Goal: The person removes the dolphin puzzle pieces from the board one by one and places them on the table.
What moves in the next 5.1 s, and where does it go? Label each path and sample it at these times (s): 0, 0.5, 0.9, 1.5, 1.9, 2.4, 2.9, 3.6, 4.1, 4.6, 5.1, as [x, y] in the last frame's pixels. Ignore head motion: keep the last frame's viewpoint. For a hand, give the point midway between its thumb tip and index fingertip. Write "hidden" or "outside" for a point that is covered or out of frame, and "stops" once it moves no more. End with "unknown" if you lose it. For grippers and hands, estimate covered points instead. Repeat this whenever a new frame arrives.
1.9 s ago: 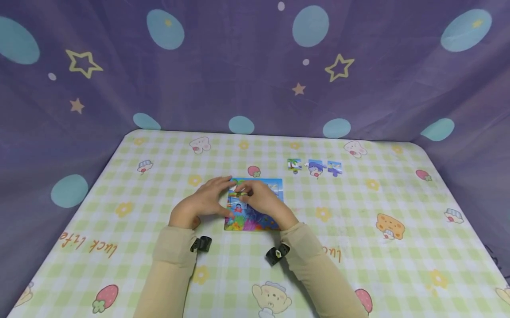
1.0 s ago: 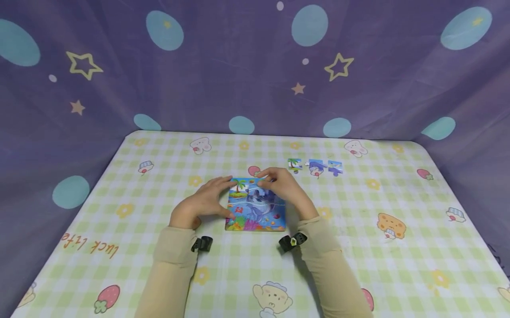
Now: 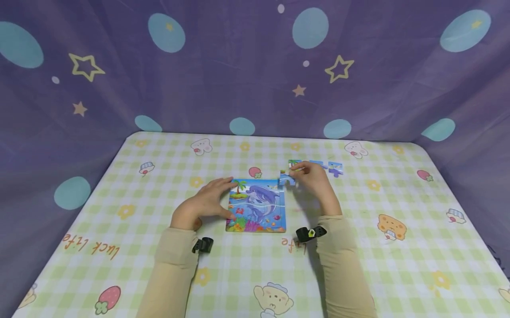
right hand: [285, 171] [291, 173] [293, 174] [295, 173] [293, 172] [277, 173] [264, 179] [251, 194] [248, 200] stops

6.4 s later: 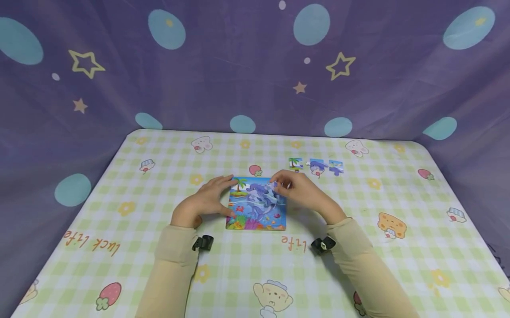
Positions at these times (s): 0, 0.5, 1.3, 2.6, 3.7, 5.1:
puzzle piece with dolphin belly: [269, 195] [289, 191] [313, 185] [317, 182] hidden [317, 182]
right hand: [266, 186] [287, 180] [309, 173] [314, 173] [284, 181] [265, 201]

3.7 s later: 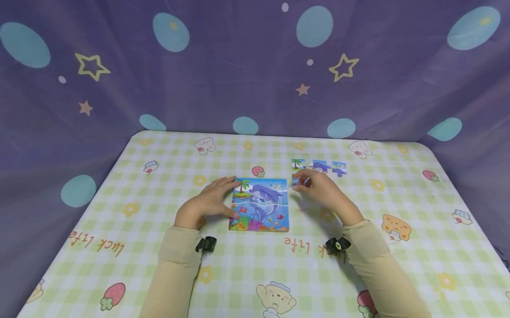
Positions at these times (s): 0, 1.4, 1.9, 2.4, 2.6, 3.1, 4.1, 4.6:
puzzle piece with dolphin back and sea: [279, 202] [279, 202] [279, 202] [276, 200] [276, 200] [276, 201] [280, 199] [294, 190]
right hand: [287, 183] [268, 202] [269, 202] [268, 201] [269, 200] [269, 201] [279, 193] [290, 187]

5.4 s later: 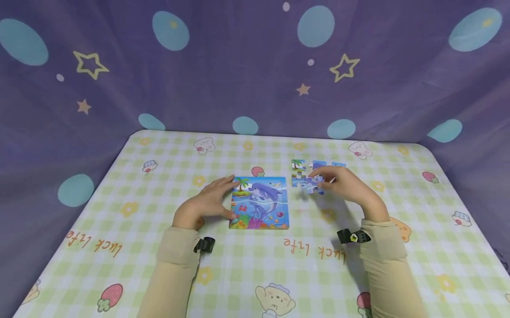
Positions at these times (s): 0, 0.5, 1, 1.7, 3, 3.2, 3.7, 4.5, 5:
puzzle piece with dolphin back and sea: [311, 184] [326, 179] [337, 177] [339, 183] stops
right hand: [308, 181] [323, 176] [332, 175] [336, 180] [334, 176] [330, 173] [315, 173] [293, 177] [280, 183]

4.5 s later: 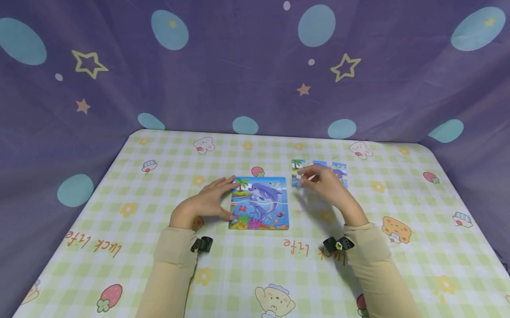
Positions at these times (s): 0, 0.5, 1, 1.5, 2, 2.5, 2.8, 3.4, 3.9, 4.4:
right hand: [294, 178] [280, 183] [266, 190] [249, 197] [240, 206] [238, 212] [238, 212] [237, 212] [240, 205] [243, 205]

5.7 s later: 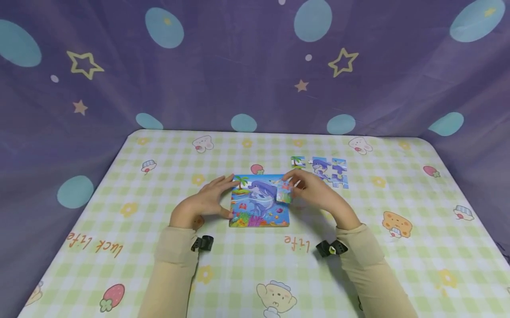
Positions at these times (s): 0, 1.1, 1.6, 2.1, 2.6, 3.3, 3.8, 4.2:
puzzle piece with red fish and coral: [284, 193] [298, 193] stops
right hand: [283, 186] [295, 188] [297, 189] [292, 186] [277, 190] [255, 205] [251, 212] [252, 212]

